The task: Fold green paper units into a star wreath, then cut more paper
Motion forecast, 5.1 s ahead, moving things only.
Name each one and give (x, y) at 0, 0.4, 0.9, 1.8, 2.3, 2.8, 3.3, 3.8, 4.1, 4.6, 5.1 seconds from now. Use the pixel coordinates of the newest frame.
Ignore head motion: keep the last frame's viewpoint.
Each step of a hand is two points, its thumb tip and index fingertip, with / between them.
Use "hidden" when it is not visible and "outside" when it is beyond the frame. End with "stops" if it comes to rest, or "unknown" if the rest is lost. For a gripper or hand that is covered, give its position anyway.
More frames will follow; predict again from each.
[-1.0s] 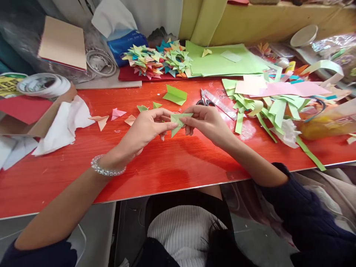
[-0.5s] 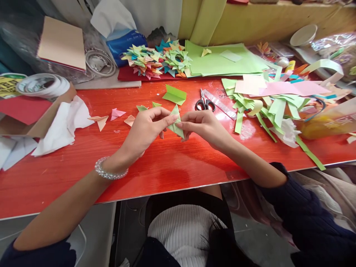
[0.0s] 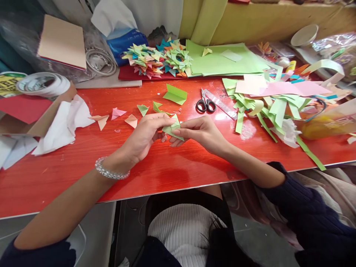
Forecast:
pale green folded paper unit: (174, 128) (179, 127) (178, 118) (184, 109) (181, 109) (181, 113) (176, 121) (173, 121) (174, 124) (176, 115) (175, 115)
left hand: (176, 120)/(172, 129) (180, 124)/(186, 119) (181, 122)/(180, 112) (177, 115)/(179, 111) (174, 114)/(175, 112) (176, 112)/(180, 107) (179, 119)/(178, 121) (169, 113)/(170, 119) (176, 118)/(174, 125) (177, 115)/(171, 127) (179, 123)/(174, 130)
right hand: (173, 132)/(169, 137) (177, 124)/(171, 128) (180, 121)/(172, 122) (182, 117)/(175, 121) (186, 118)/(179, 121) (184, 116)/(179, 119) (176, 123)/(177, 125) (177, 118)/(173, 121) (175, 123)/(173, 128) (177, 120)/(181, 128) (177, 127)/(181, 134)

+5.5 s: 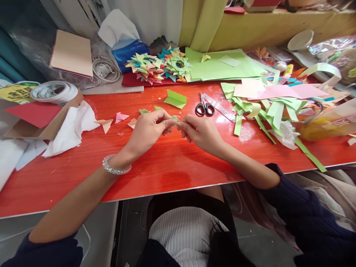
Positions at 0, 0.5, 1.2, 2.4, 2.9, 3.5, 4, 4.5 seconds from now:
pale green folded paper unit: (175, 119) (140, 103) hidden (140, 103) stops
lime green creased paper square: (176, 99) (175, 102) (172, 115) (177, 124) (182, 124) (185, 127) (182, 130) (180, 128)
left hand: (182, 120)/(174, 128) (142, 97)/(133, 100) (168, 104)/(165, 94) (169, 111)/(172, 104) (171, 118)/(180, 112) (181, 121)/(184, 120) (180, 119)/(176, 123) (181, 119)/(175, 123)
right hand: (177, 122)/(182, 132) (184, 100)/(185, 101) (173, 111)/(172, 118) (180, 106)/(178, 112) (181, 102)/(181, 112) (181, 107)/(179, 114) (179, 110)/(178, 116) (176, 115)/(177, 116)

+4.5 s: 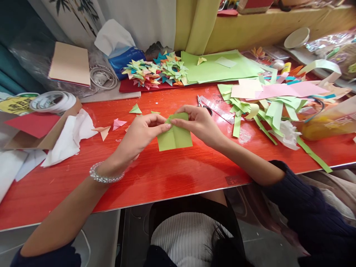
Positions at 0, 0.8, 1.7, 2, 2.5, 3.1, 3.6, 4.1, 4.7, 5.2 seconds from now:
lime green creased paper square: (175, 134) (172, 135) (170, 137) (170, 138) (171, 149) (167, 108) (178, 115) (174, 121) (175, 129) (176, 133)
left hand: (176, 124)/(171, 128) (169, 123)/(166, 125) (172, 126)/(168, 129) (171, 126)/(166, 131) (174, 128)/(169, 135) (155, 106)/(151, 109) (166, 118)/(166, 114) (168, 117)/(169, 121) (170, 121)/(173, 123) (171, 126)/(171, 129)
right hand: (170, 120)/(172, 121) (171, 120)/(165, 115) (168, 130)/(164, 130) (167, 136)/(166, 135) (167, 143)/(186, 141) (173, 112)/(167, 114) (179, 110)/(171, 109) (179, 113)/(170, 106) (172, 122)/(172, 128) (170, 126)/(177, 133)

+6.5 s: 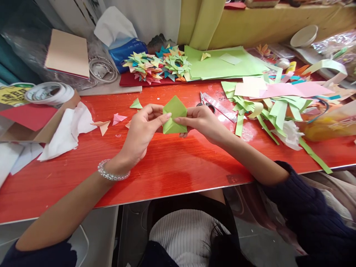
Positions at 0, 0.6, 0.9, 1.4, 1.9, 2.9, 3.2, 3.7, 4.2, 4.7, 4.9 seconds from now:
lime green creased paper square: (175, 116) (177, 121) (174, 123) (173, 119) (177, 116) (173, 114) (170, 126) (173, 114) (175, 114) (179, 114) (175, 113)
left hand: (173, 115)/(169, 113) (167, 113)/(172, 108) (171, 113)/(173, 111) (169, 116)/(167, 116) (172, 119)/(167, 113) (172, 118)/(174, 104) (169, 118)/(179, 113) (171, 118)/(171, 105) (168, 116)/(177, 108) (167, 118)/(173, 120) (170, 117)/(171, 107)
right hand: (171, 119)/(175, 125) (181, 110)/(174, 107) (180, 109)/(172, 112) (174, 118)/(171, 116) (176, 118)/(177, 121) (168, 129)/(172, 134) (172, 118)/(174, 123) (176, 110)/(180, 115) (182, 110)/(179, 104) (181, 107)/(183, 112) (180, 111)/(182, 108)

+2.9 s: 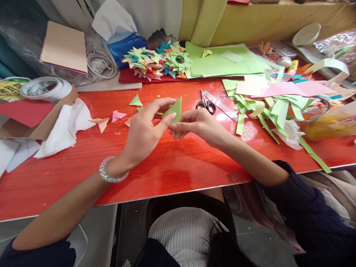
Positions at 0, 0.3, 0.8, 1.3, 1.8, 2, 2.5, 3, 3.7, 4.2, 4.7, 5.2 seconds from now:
lime green creased paper square: (174, 111) (170, 124) (174, 111) (176, 111) (180, 111) (176, 110) (175, 110) (176, 111) (174, 120) (173, 119) (175, 121) (174, 119)
left hand: (173, 116)/(176, 101) (169, 115)/(180, 110) (172, 115)/(172, 102) (169, 113)/(179, 105) (168, 115)/(174, 118) (170, 114)/(172, 104) (167, 115)/(176, 110) (167, 117)/(180, 114) (174, 119)/(169, 117) (173, 120)/(163, 115) (176, 125)/(173, 115) (173, 113)/(170, 118)
right hand: (169, 127)/(172, 132) (173, 115)/(175, 121) (177, 107)/(181, 113) (183, 107)/(180, 101) (182, 104)/(184, 110) (181, 108)/(184, 105) (180, 108)/(180, 111) (177, 113)/(175, 112) (174, 112)/(179, 119) (174, 110)/(179, 122) (171, 117)/(177, 119) (170, 118)/(177, 128)

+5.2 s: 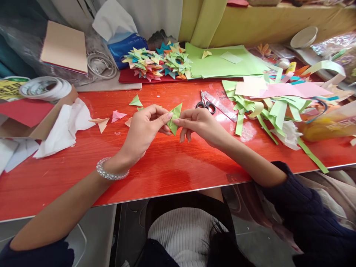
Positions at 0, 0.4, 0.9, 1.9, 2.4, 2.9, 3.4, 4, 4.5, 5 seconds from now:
lime green creased paper square: (174, 119) (170, 121) (171, 128) (176, 115) (175, 115) (169, 116) (171, 130) (166, 114) (110, 100) (71, 86)
left hand: (173, 113)/(170, 118) (171, 113)/(167, 122) (175, 118)/(161, 131) (173, 119)/(180, 105) (172, 115)/(178, 103) (176, 117)/(173, 122) (176, 125)/(174, 130) (169, 107)/(164, 113) (114, 100)/(113, 102) (78, 88)/(81, 89)
right hand: (170, 118)/(177, 128) (166, 128)/(168, 135) (169, 130)/(167, 135) (179, 117)/(175, 121) (175, 124)/(175, 102) (171, 127)/(171, 133) (172, 137)/(174, 146) (162, 133)/(170, 143) (148, 104)/(144, 107) (115, 119)/(116, 117)

